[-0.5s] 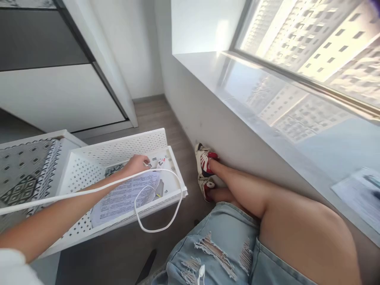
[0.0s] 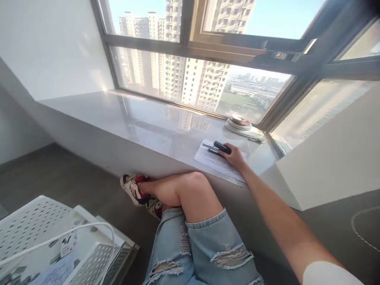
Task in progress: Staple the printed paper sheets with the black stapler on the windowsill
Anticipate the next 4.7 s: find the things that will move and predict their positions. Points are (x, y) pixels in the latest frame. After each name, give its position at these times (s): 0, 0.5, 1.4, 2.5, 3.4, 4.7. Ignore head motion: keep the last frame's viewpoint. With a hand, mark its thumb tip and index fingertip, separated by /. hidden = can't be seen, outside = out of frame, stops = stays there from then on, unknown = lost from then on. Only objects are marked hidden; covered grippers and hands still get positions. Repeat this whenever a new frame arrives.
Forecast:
black stapler: (221, 148) (221, 149) (225, 151) (224, 152) (225, 153) (228, 150)
right hand: (218, 150)/(220, 147) (222, 152)/(221, 146) (226, 157)/(226, 148) (228, 158)/(226, 148) (228, 158)/(226, 149) (231, 155)/(230, 147)

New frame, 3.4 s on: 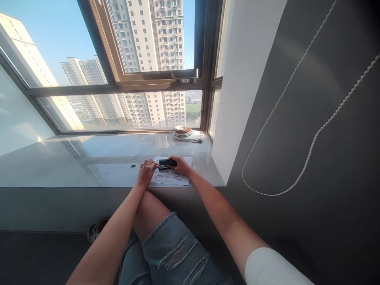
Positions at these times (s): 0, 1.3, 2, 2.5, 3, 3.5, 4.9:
black stapler: (167, 165) (170, 161) (173, 159) (183, 151) (175, 157) (195, 151) (187, 153)
left hand: (157, 166)/(159, 166) (153, 167)/(158, 164) (169, 161)/(166, 154) (167, 167)/(167, 166) (171, 172)/(169, 168) (170, 171)/(166, 166) (171, 171)/(164, 166)
right hand: (171, 168)/(167, 161) (173, 165)/(170, 158) (177, 153)/(174, 152) (188, 148)/(187, 146) (181, 154)/(179, 152) (199, 152)/(198, 149) (185, 146)/(187, 150)

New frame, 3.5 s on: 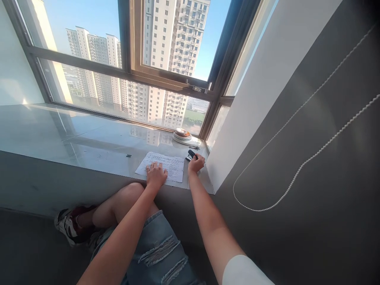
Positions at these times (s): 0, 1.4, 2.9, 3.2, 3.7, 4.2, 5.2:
black stapler: (192, 156) (184, 156) (185, 154) (187, 155) (184, 155) (184, 156) (190, 153)
left hand: (165, 169)/(161, 164) (166, 169)/(159, 163) (183, 162)/(183, 158) stops
right hand: (196, 158)/(195, 155) (184, 149)/(184, 153) (187, 148)/(186, 153) (189, 148)/(189, 154) (187, 148)/(187, 154) (186, 148)/(185, 155) (193, 145)/(191, 152)

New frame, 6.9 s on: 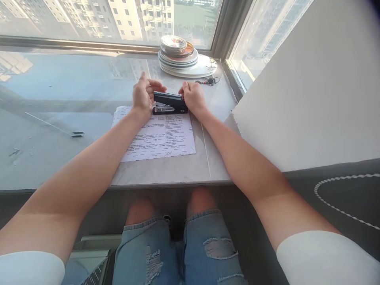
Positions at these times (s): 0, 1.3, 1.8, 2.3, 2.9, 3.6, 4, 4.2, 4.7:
black stapler: (170, 103) (170, 87) (173, 87) (171, 88) (177, 82) (167, 113) stops
short staple strip: hidden hidden hidden hidden hidden (171, 90) (168, 90) (183, 84) hidden
left hand: (151, 66)/(163, 86) (141, 64)/(159, 76) (157, 76)/(161, 79) (160, 78)/(157, 83) (145, 72)/(151, 77) (174, 89)/(168, 91) (174, 91)/(168, 92) (169, 84)/(164, 87) (152, 64)/(152, 76)
right hand: (178, 78)/(177, 92) (170, 89)/(164, 79) (169, 85)/(165, 85) (167, 87)/(164, 90) (174, 82)/(173, 74) (165, 91)/(171, 99) (165, 92)/(168, 92) (182, 83)/(183, 85) (199, 92)/(197, 93)

